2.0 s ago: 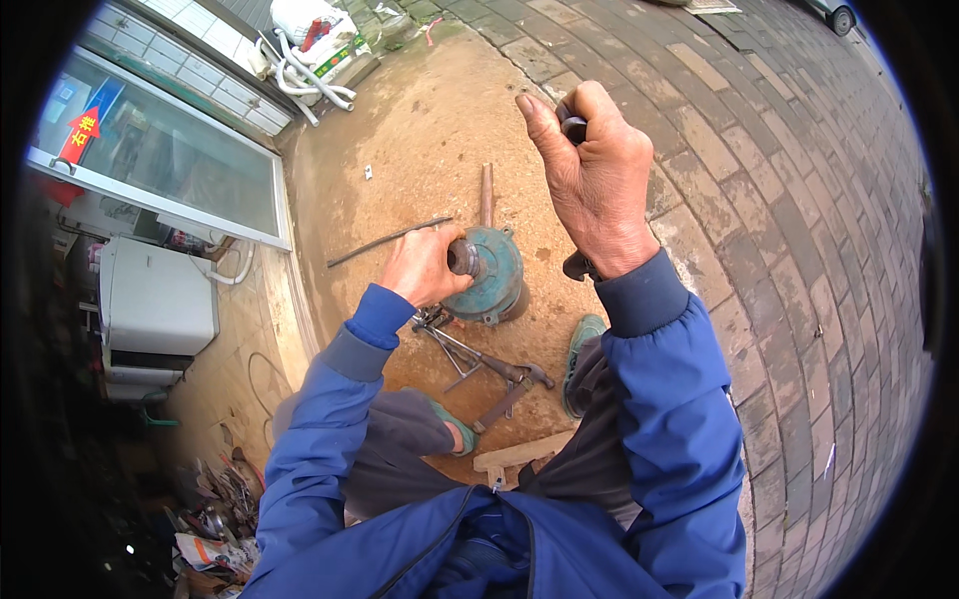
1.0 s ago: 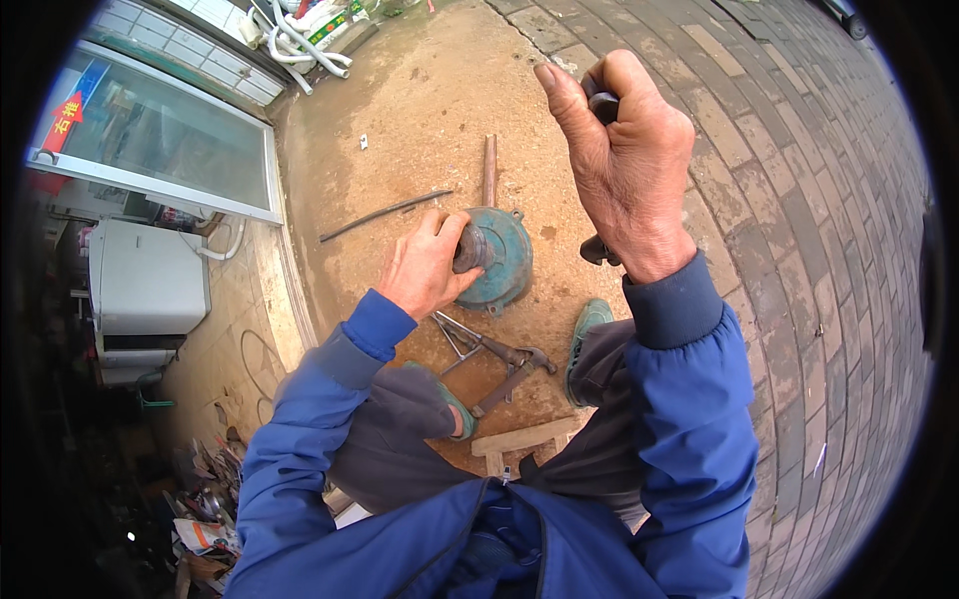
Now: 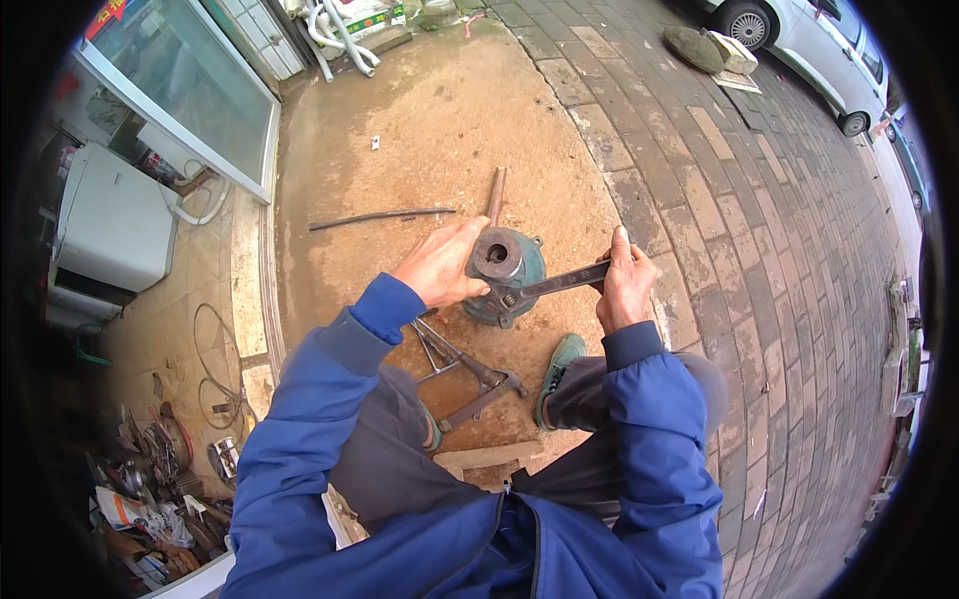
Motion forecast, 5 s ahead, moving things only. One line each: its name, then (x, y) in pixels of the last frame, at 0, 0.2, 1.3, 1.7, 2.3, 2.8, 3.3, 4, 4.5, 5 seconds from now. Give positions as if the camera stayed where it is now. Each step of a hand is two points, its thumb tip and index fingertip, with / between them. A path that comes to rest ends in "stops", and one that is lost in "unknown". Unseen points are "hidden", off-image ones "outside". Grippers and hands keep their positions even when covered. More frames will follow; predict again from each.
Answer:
adjustable wrench: (557, 283) (561, 303) (516, 317) (627, 206) (658, 182) (613, 230) (638, 146) (630, 256) (683, 261) (680, 261)
small metal pulley: (498, 255) (517, 258) hidden (620, 163) (620, 163) (620, 163) (620, 163) (620, 163) (620, 163) (601, 148)
left hand: (483, 284)/(487, 218) (500, 289)/(501, 227) (518, 259)/(511, 244) (404, 173)/(391, 178) unknown
right hand: (621, 228)/(607, 254) (626, 278)/(610, 293) (511, 327)/(511, 341) (640, 260)/(628, 283) (668, 194)/(675, 202) (644, 231)/(647, 233) (653, 154)/(656, 157) (657, 266)/(665, 269) (695, 271)/(694, 274) (687, 250)/(686, 252)

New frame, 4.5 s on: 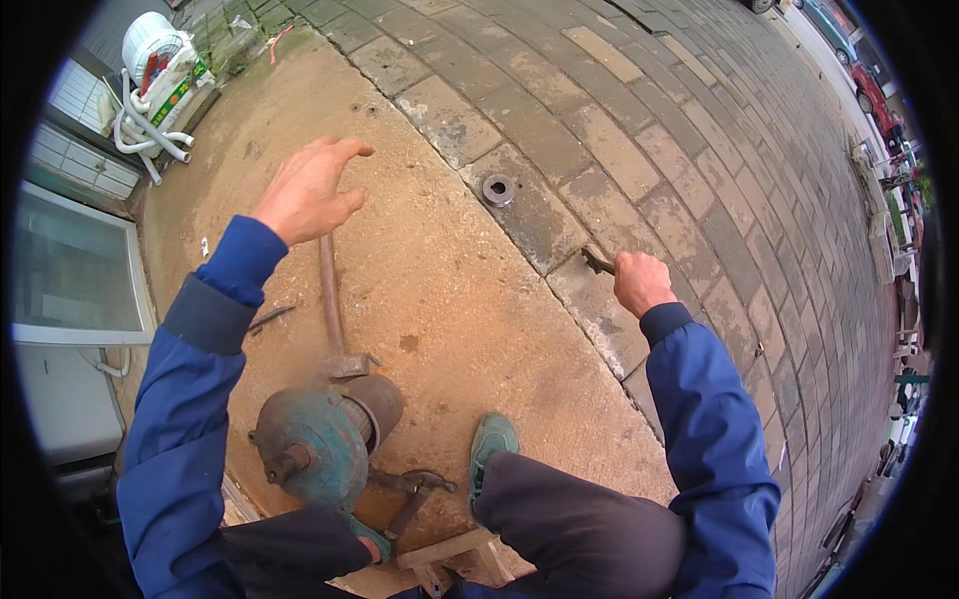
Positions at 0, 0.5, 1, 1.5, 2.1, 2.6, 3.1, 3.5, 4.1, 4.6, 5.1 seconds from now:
adjustable wrench: (601, 264) (598, 262) (595, 261) (708, 249) outside (290, 464) (292, 433) (308, 449) (301, 431) (300, 465) (288, 435)
small metal pulley: (499, 190) (422, 197) (242, 230) (326, 499) (369, 498) stops
left hand: (355, 202)/(360, 160) (493, 217)/(510, 187) (242, 264)/(238, 192) (331, 503)/(316, 490) (331, 512)/(315, 492) (229, 560)/(203, 538) (234, 565)/(207, 545) (234, 567)/(205, 546) (231, 572)/(202, 550) stops
right hand: (624, 274)/(623, 274) (602, 250)/(601, 252) (614, 256)/(619, 255) (724, 371)/(686, 376) outside/(314, 597) (316, 488)/(337, 501) (314, 470)/(342, 487) (324, 473)/(354, 484) (323, 469)/(350, 485) (329, 489)/(362, 493) (317, 479)/(350, 485)

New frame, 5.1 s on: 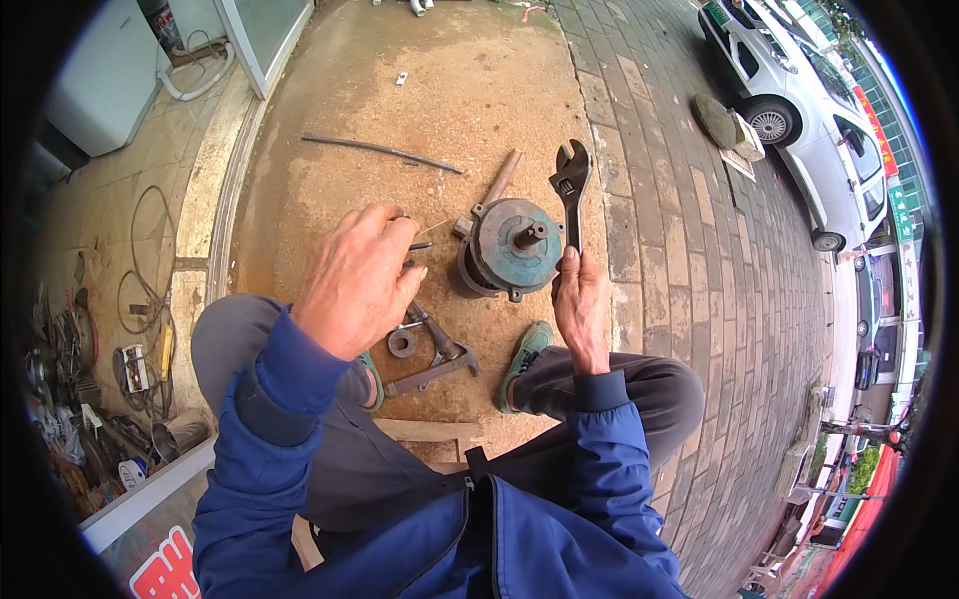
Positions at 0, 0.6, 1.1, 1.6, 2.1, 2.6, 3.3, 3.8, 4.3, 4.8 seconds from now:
adjustable wrench: (572, 220) (570, 222) (574, 240) (655, 189) (707, 214) (701, 211) (705, 215) (703, 215) (567, 184) (414, 156)
left hand: (414, 273)/(412, 232) (413, 271)/(411, 230) (415, 265)/(410, 235) (494, 258)/(495, 235) (409, 281)/(406, 284) (393, 320)/(383, 318) (536, 246)/(531, 213) (500, 208)/(503, 193) (557, 175)/(548, 178) (429, 80)/(438, 99)
right hand: (562, 255)/(554, 277) (554, 260)/(552, 286) (576, 261)/(562, 287) (644, 203)/(635, 226) (693, 210)/(682, 227) (688, 211)/(680, 224) (693, 203)/(682, 216) (686, 210)/(675, 224) (562, 238)/(559, 249) (551, 200)/(573, 211)

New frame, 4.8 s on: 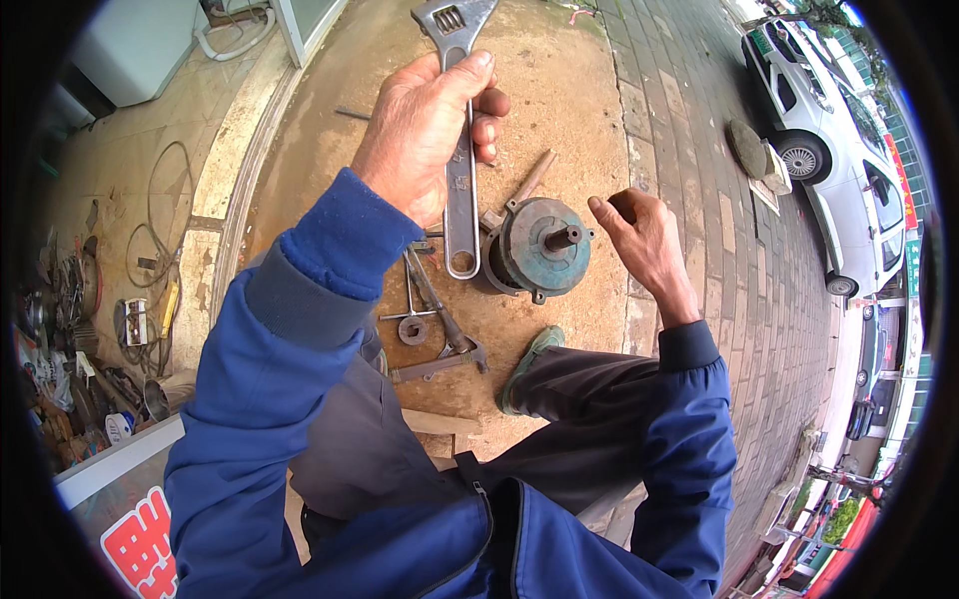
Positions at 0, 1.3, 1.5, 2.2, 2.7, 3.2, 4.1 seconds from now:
adjustable wrench: (460, 135) (387, 154) (385, 154) (489, 255) (487, 258) (516, 246) (426, 353)
teal motor end cover with rotor: (545, 246) (541, 251) (537, 247) (538, 248) (530, 250) (567, 241) (490, 354)
left hand: (487, 58)/(492, 80) (420, 82)/(413, 100) (423, 91)/(417, 108) (498, 221)/(498, 237) (498, 226)/(495, 241) (528, 202)/(525, 221) (448, 315)/(443, 337)
right hand: (587, 202)/(606, 216) (550, 241)/(576, 248) (545, 238)/(574, 244) (575, 212)/(572, 248) (564, 206)/(566, 249) (612, 194)/(604, 228) (538, 320)/(542, 345)

